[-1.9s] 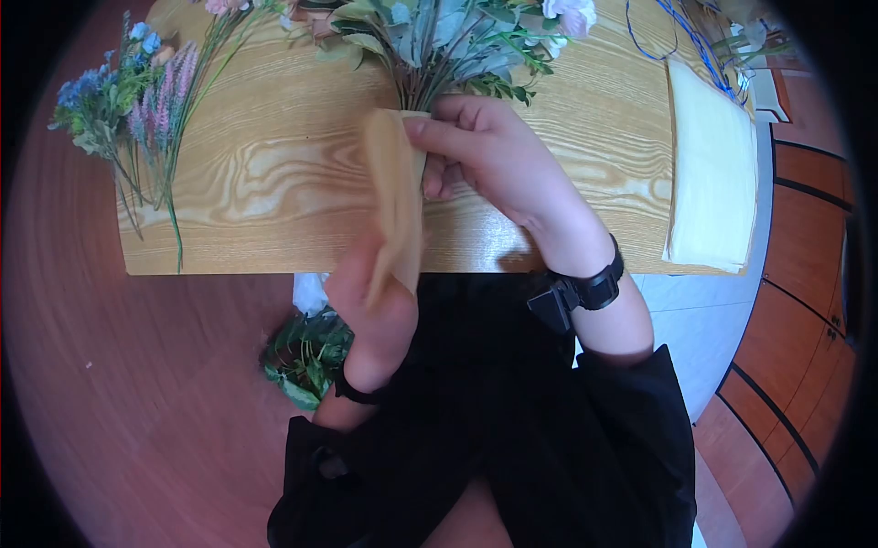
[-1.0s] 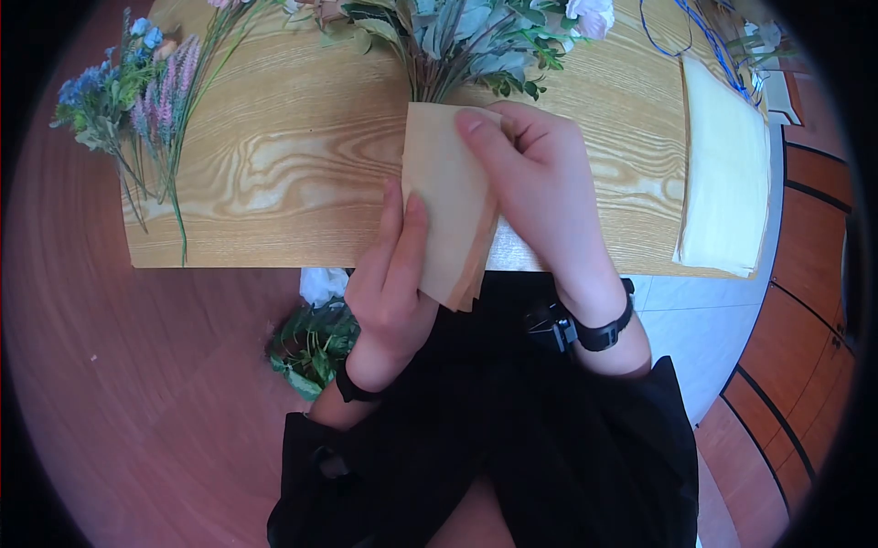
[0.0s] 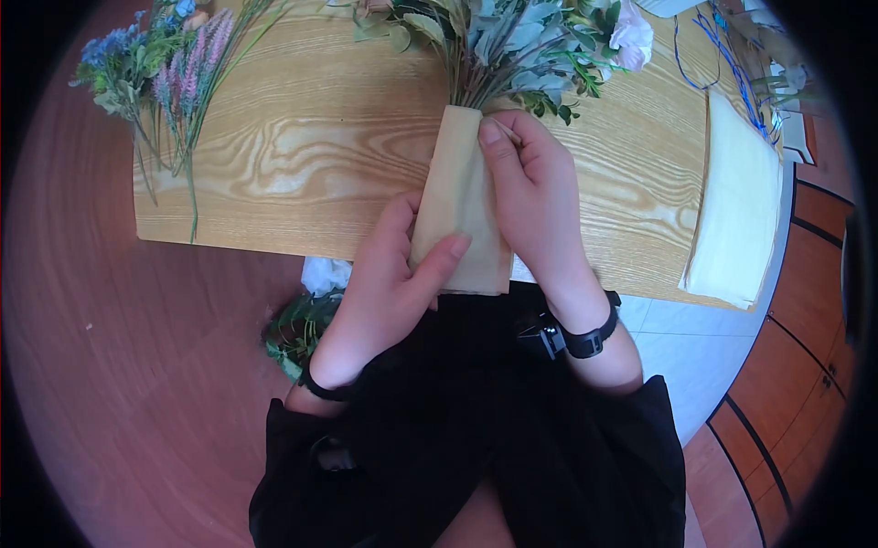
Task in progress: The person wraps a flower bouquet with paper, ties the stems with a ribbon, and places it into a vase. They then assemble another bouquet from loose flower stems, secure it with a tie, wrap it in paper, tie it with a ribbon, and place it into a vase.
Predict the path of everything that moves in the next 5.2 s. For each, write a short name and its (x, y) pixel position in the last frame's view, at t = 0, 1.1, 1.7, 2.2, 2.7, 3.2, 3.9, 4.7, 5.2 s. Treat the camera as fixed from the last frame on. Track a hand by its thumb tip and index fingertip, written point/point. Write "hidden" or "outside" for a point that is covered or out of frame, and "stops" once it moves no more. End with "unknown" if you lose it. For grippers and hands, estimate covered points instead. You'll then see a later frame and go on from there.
bouquet of roses and grey-green leaves: (480, 41) (506, 42) (545, 38) (533, 43) (516, 45) (515, 46) (526, 44) (522, 12) (508, 14)
tan wrapping paper sheet: (460, 203) (469, 194) (475, 202) (473, 197) (465, 200) (479, 199) (481, 214) (458, 190) (477, 187)
left hand: (461, 236)/(445, 209) (472, 256)/(445, 212) (384, 242)/(392, 205) (457, 250)/(488, 248) (460, 255)/(455, 217) (458, 263)/(451, 190) (450, 229)/(470, 228) (481, 204)/(491, 190) (491, 205)/(503, 217)
right hand: (486, 127)/(479, 134) (457, 157)/(484, 163) (492, 117)/(487, 144) (480, 127)/(476, 152) (470, 125)/(461, 133) (461, 121)/(451, 116) (515, 97)/(471, 116) (461, 118)/(438, 149) (479, 95)/(448, 130)

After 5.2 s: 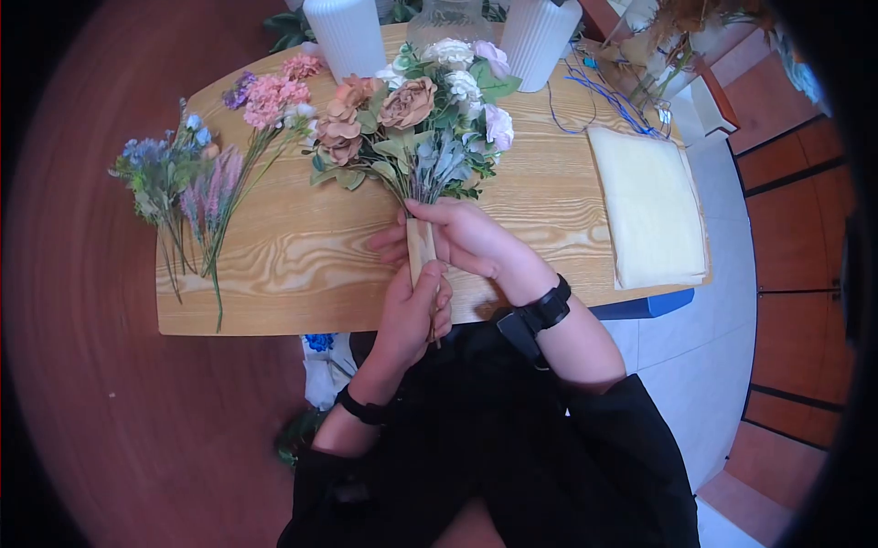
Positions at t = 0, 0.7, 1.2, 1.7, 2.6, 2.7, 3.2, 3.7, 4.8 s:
bouquet of roses and grey-green leaves: (416, 144) (423, 138) (425, 135) (414, 133) (419, 130) (419, 130) (413, 134) (413, 136) (399, 158)
blue ribbon strand: (569, 132) (569, 132) (569, 132) (569, 132) (561, 141) (572, 139) (590, 185) (583, 191) (470, 243)
left hand: (432, 262)/(444, 271) (434, 278)/(438, 273) (420, 260)/(435, 270) (417, 262)/(429, 270) (421, 262)/(434, 269) (421, 263)/(434, 269) (420, 261)/(435, 268) (419, 264)/(432, 269) (405, 259)/(421, 251)
right hand: (410, 197)/(397, 223) (405, 216)/(399, 249) (400, 217)/(395, 246) (543, 157)/(543, 166) (579, 69)/(578, 74) (589, 66)/(586, 72) (652, 125)/(634, 121) (595, 192)/(601, 172) (439, 266)/(441, 266)

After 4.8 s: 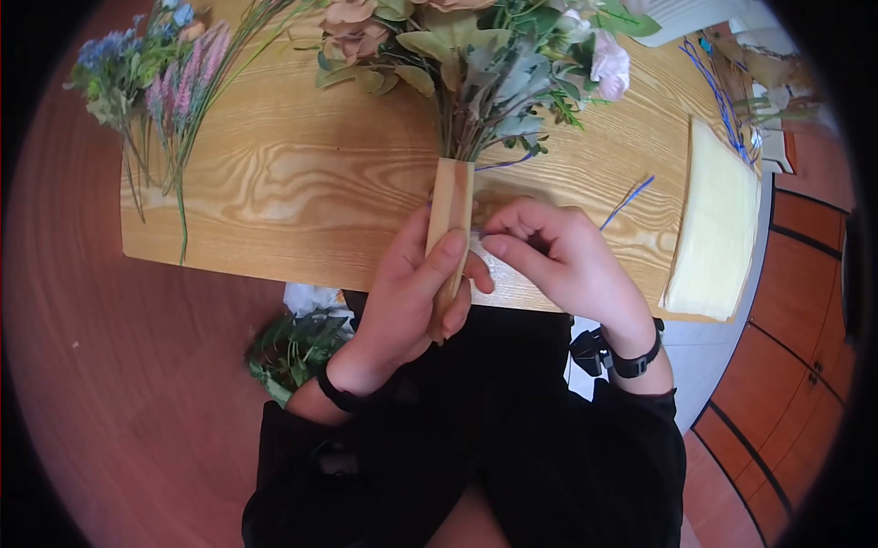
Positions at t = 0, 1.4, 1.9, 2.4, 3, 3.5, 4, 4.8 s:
bouquet of roses and grey-green leaves: (473, 68) (459, 63) (459, 63) (459, 63) (455, 71) (454, 73) (462, 71) (446, 83)
blue ribbon strand: (528, 205) (510, 204) (413, 145) (379, 212) (389, 204) (403, 209) stops
left hand: (450, 229)/(471, 212) (445, 230)/(426, 170) unknown
right hand: (494, 245)/(493, 242) (703, 232)/(617, 217) (522, 275)/(457, 248) (553, 229)/(535, 190) (463, 196)/(442, 202) (451, 198)/(434, 194) (450, 202)/(435, 197) (475, 210)/(477, 222)

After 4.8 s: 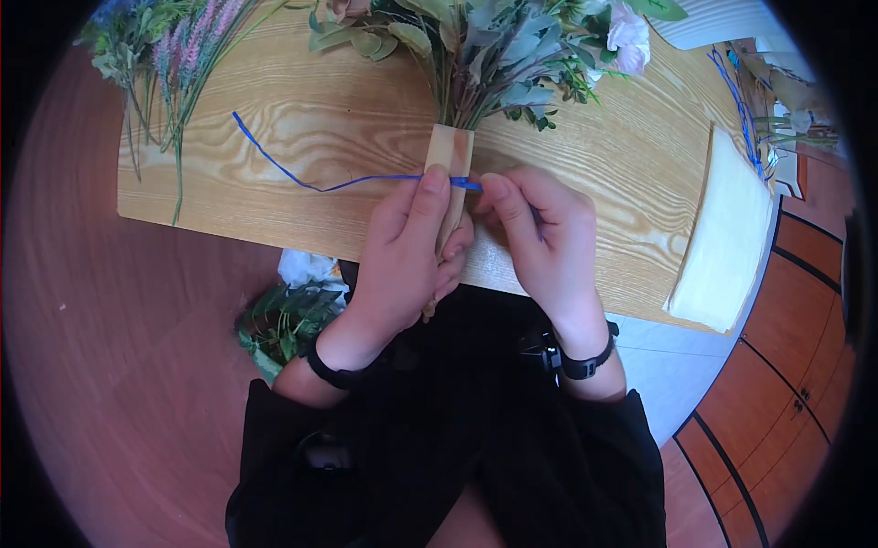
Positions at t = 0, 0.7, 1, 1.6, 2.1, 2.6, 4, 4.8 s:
bouquet of roses and grey-green leaves: (473, 48) (491, 39) (615, 92) (568, 71) (553, 74) (403, 26) (454, 34) (662, 129)
tan wrapping paper sheet: (450, 205) (460, 199) (519, 269) (483, 253) (476, 242) (383, 164) (416, 183) (505, 288)
blue ribbon strand: (412, 178) (413, 199) (463, 267) (455, 257) (449, 249) (415, 185) (401, 198) (486, 291)
left hand: (434, 171)/(475, 195) (441, 197)/(485, 215) (496, 273)/(531, 302) (465, 266)/(510, 292) (464, 258)/(502, 275) (379, 175)/(410, 194) (418, 199)/(452, 206) (511, 317)/(528, 330)
right hand: (492, 184)/(492, 198) (512, 216)/(488, 162) (443, 257)/(383, 206) (466, 206)/(443, 189) (467, 200)/(451, 195) (533, 213)/(533, 212) (508, 215)/(524, 222) (467, 233)/(451, 224)

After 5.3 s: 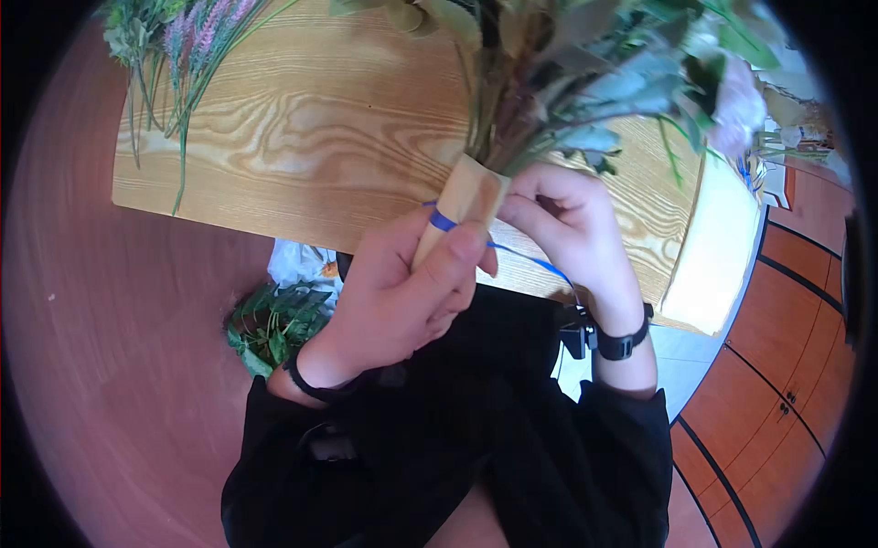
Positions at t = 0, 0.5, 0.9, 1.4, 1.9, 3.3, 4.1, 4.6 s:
bouquet of roses and grey-green leaves: (562, 68) (463, 43) (505, 57) (516, 62) (685, 144) (551, 77) (521, 60) (526, 53)
tan wrapping paper sheet: (462, 205) (423, 174) (455, 192) (465, 185) (551, 281) (483, 200) (494, 215) (506, 216)
blue ribbon strand: (444, 222) (441, 186) (465, 206) (449, 201) (527, 290) (500, 221) (520, 183) (531, 181)
left hand: (476, 233)/(492, 272) (443, 185)/(458, 186) (464, 202)/(455, 190) (468, 203)/(480, 198) (539, 291)/(563, 326) (488, 207)/(503, 219) (496, 170)/(521, 187) (498, 168)/(532, 182)
right hand: (498, 210)/(495, 204) (571, 275)/(568, 271) (420, 356)/(431, 328) (393, 368)/(387, 328) (493, 243)/(480, 233) (524, 234)/(523, 231) (584, 263)/(583, 244) (563, 215)/(571, 182)

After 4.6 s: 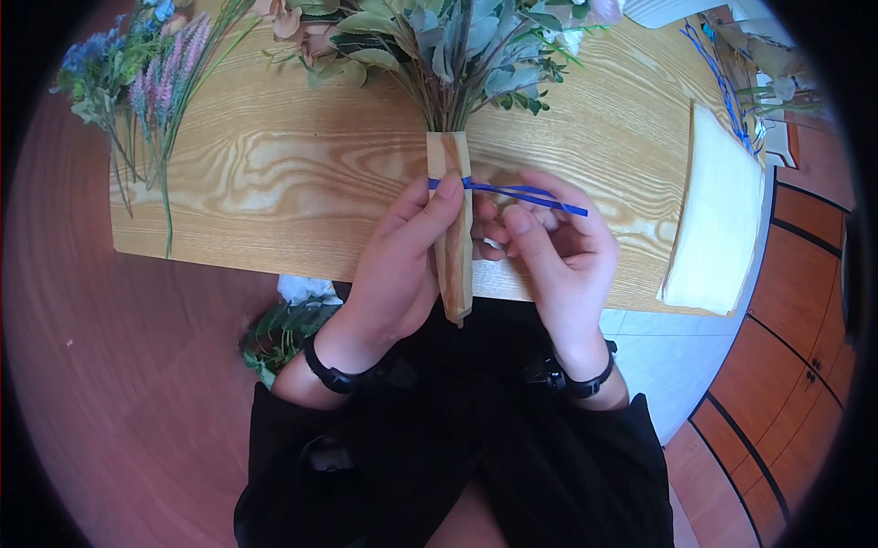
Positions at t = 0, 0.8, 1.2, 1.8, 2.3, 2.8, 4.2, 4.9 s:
bouquet of roses and grey-green leaves: (446, 48) (442, 56) (446, 60) (446, 58) (458, 60) (472, 56) (452, 67) (452, 59)
tan wrapping paper sheet: (453, 226) (452, 228) (452, 224) (452, 204) (457, 185) (465, 179) (449, 235) (456, 253)
blue ribbon strand: (473, 185) (468, 185) (465, 191) (449, 190) (453, 193) (454, 196) (449, 190) (457, 205)
left hand: (436, 177)/(479, 185) (445, 178)/(477, 189) (447, 190)/(477, 187) (452, 191)/(479, 194) (463, 200)/(480, 172) (478, 210)/(485, 198) (407, 176)/(467, 173) (412, 177)/(484, 189)
right hand: (512, 217)/(516, 179) (512, 208)/(510, 205) (471, 222)/(476, 207) (483, 218)/(466, 193) (487, 219)/(471, 196) (479, 216)/(457, 194) (500, 199)/(492, 190) (472, 206)/(464, 192)

